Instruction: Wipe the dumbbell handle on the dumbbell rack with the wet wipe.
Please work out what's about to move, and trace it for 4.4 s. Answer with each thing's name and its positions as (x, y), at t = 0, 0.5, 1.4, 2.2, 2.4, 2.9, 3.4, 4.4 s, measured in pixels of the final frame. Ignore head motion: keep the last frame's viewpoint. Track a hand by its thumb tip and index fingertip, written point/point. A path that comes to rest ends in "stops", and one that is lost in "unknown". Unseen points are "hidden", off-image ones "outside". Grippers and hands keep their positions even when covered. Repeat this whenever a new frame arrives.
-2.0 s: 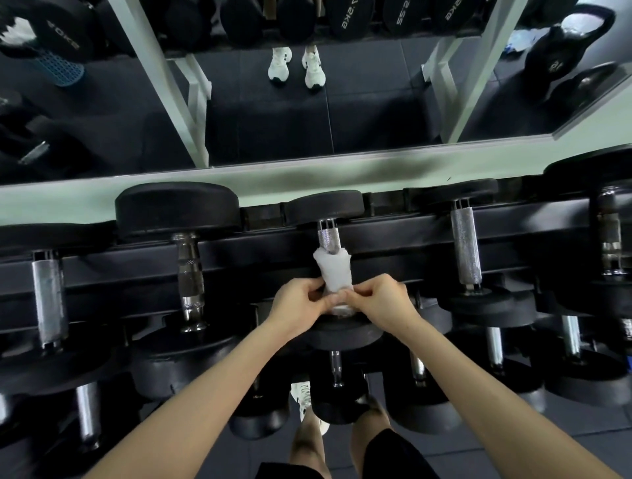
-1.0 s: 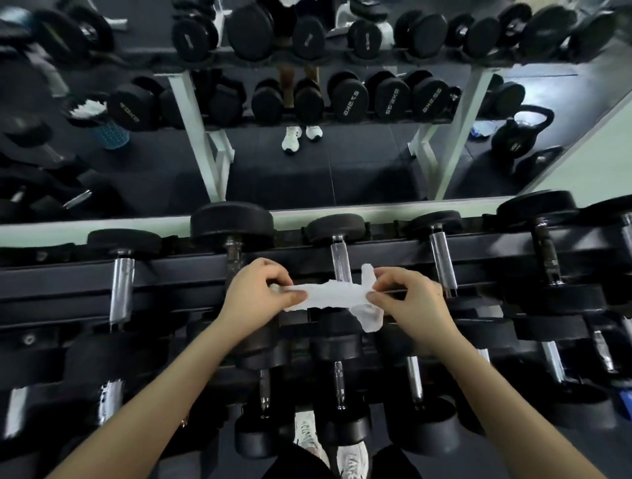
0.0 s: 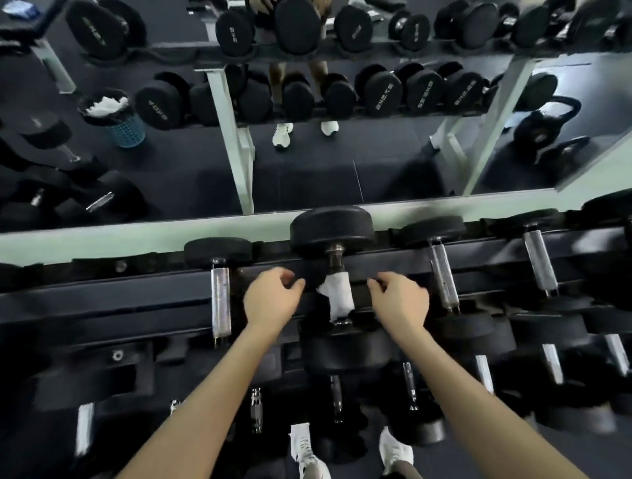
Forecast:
white wet wipe: (338, 294) (340, 291) (337, 275) (339, 272) (336, 274) (335, 265) (336, 273) (337, 284)
left hand: (301, 275)/(290, 270) (339, 277)/(341, 283) (333, 256)/(338, 259) (325, 258)/(331, 260) (328, 256)/(333, 259) (330, 259)/(338, 260) (331, 253)/(330, 256) (334, 261)/(336, 264)
right hand: (372, 278)/(377, 273) (338, 278)/(335, 282) (337, 262)/(334, 260) (340, 257)/(333, 267) (337, 263)/(331, 258) (338, 262)/(330, 253) (338, 257)/(336, 256) (338, 265)/(337, 273)

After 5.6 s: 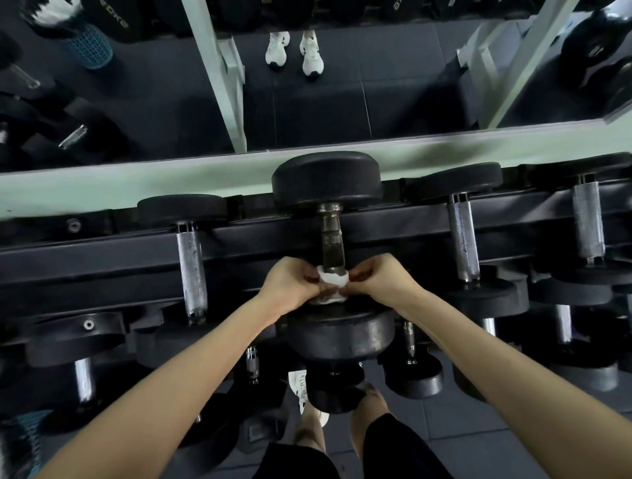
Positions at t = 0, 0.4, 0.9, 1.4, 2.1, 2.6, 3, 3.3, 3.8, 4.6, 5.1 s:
white wet wipe: (332, 283) (334, 280) (333, 287) (312, 291) (155, 343) (154, 313) (188, 277) (191, 264) (194, 266) (191, 247) (186, 246)
left hand: (343, 285)/(326, 290) (337, 272)/(329, 281) (338, 286)/(317, 295) (298, 290)/(294, 287) (153, 354)/(157, 307) (126, 286)/(127, 282) (178, 268)/(183, 266) (190, 249)/(189, 250) (185, 247)/(191, 245) (184, 229)/(194, 231) (188, 231)/(190, 234)
right hand: (335, 291)/(343, 287) (338, 278)/(344, 282) (336, 292)/(353, 295) (336, 290)/(330, 283) (161, 361)/(144, 352) (190, 302)/(191, 299) (200, 264)/(201, 273) (197, 241)/(190, 246) (199, 248)/(197, 242) (189, 237)/(182, 231) (188, 232)/(178, 232)

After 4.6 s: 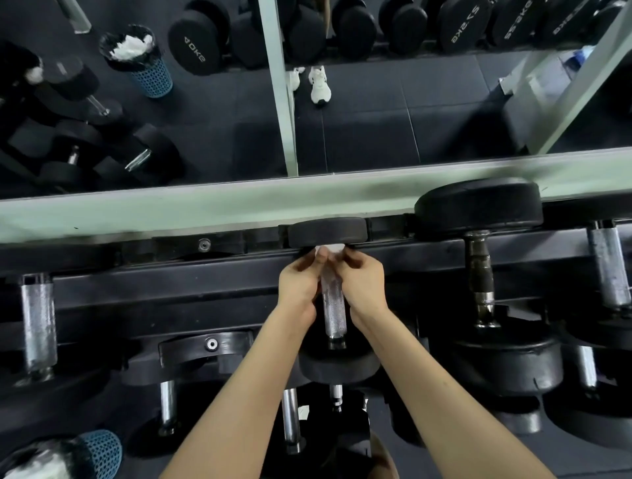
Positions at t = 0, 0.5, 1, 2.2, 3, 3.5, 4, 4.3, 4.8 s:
white wet wipe: (331, 269) (330, 267) (331, 267) (336, 331) (333, 319) (328, 290) (329, 271) (331, 267) (332, 290)
left hand: (326, 251)/(327, 252) (331, 252)/(331, 255) (330, 253)/(332, 253) (339, 334)/(334, 331) (339, 314)/(328, 299) (317, 270)/(312, 267) (331, 266)/(333, 263) (326, 253)/(330, 255) (328, 284)/(325, 279)
right hand: (331, 258)/(324, 252) (331, 254)/(326, 254) (336, 259)/(330, 252) (336, 341)/(338, 331) (336, 302)/(341, 285) (343, 291)/(342, 278) (334, 257)/(328, 260) (335, 257)/(331, 256) (335, 284)/(335, 281)

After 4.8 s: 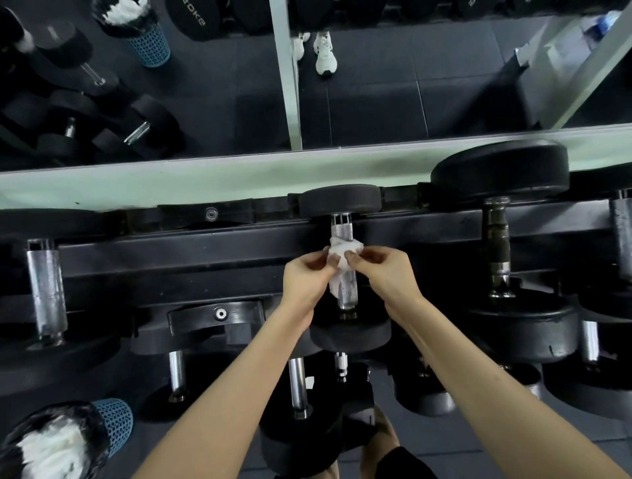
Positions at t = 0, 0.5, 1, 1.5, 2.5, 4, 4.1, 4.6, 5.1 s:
white wet wipe: (343, 261) (345, 295) (336, 306) (291, 383) outside (46, 270) (51, 260) (47, 264) (45, 263)
left hand: (338, 255)/(335, 250) (344, 308)/(336, 294) (332, 316)/(330, 304) (247, 387)/(245, 371) outside (37, 264)/(52, 265) (40, 257)/(51, 256) (39, 257)/(35, 259) (36, 255)/(50, 254)
right hand: (346, 255)/(345, 253) (346, 307)/(355, 308) (350, 311)/(353, 315) (332, 382)/(339, 374) outside (48, 257)/(51, 275) (50, 247)/(56, 268) (54, 251)/(38, 256) (39, 256)/(44, 258)

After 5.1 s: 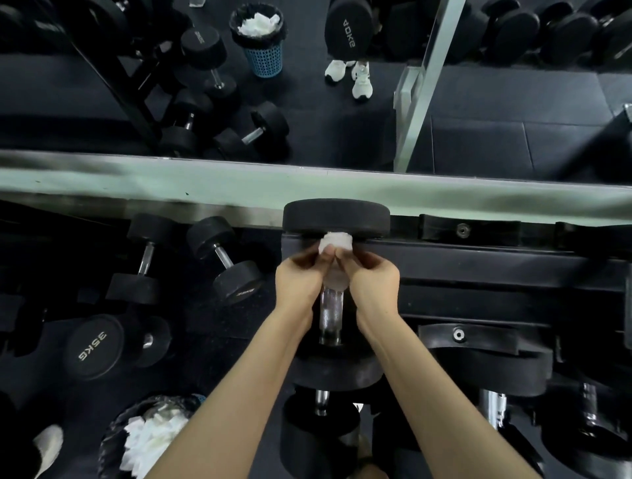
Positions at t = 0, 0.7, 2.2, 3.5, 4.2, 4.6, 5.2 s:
white wet wipe: (336, 257) (339, 314) (336, 257) (341, 271) (337, 282) (329, 288) (330, 249)
left hand: (332, 247)/(328, 247) (339, 296)/(333, 288) (342, 295)/(334, 266) (281, 286)/(287, 260) (329, 286)/(323, 274) (326, 296)/(328, 290) (332, 253)/(331, 248)
right hand: (337, 249)/(341, 252) (341, 318)/(336, 286) (341, 246)/(339, 247) (355, 276)/(344, 266) (343, 282)/(341, 271) (330, 291)/(330, 306) (332, 257)/(339, 262)

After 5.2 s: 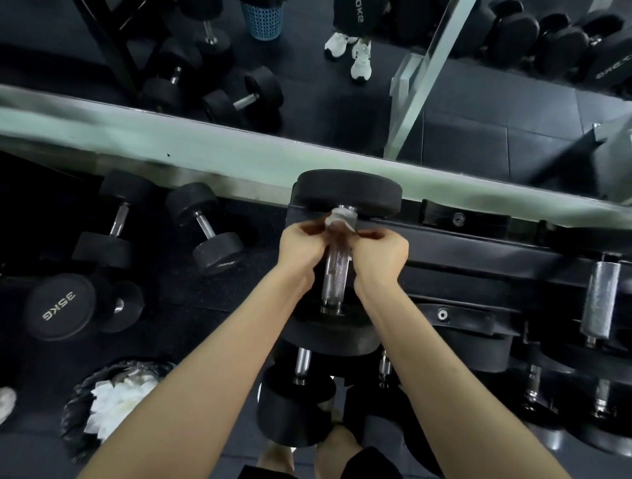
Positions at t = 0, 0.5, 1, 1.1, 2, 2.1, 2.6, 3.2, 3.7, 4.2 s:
white wet wipe: (341, 223) (343, 216) (336, 252) (339, 251) (332, 285) (335, 274) (341, 222) (347, 274) (363, 439) (342, 462)
left hand: (341, 227)/(341, 222) (337, 230)/(339, 217) (326, 228)/(335, 248) (335, 241)/(335, 246) (335, 298)/(320, 293) (338, 280)/(333, 270) (341, 216)/(336, 213) (346, 268)/(341, 256) (346, 446)/(333, 431) (324, 473)/(325, 452)
right hand: (341, 231)/(351, 235) (339, 226)/(353, 219) (341, 236)/(347, 251) (340, 233)/(352, 241) (325, 304)/(339, 302) (328, 282)/(334, 279) (339, 219)/(346, 216) (361, 279)/(366, 275) (393, 430)/(394, 425) (377, 441)/(378, 445)

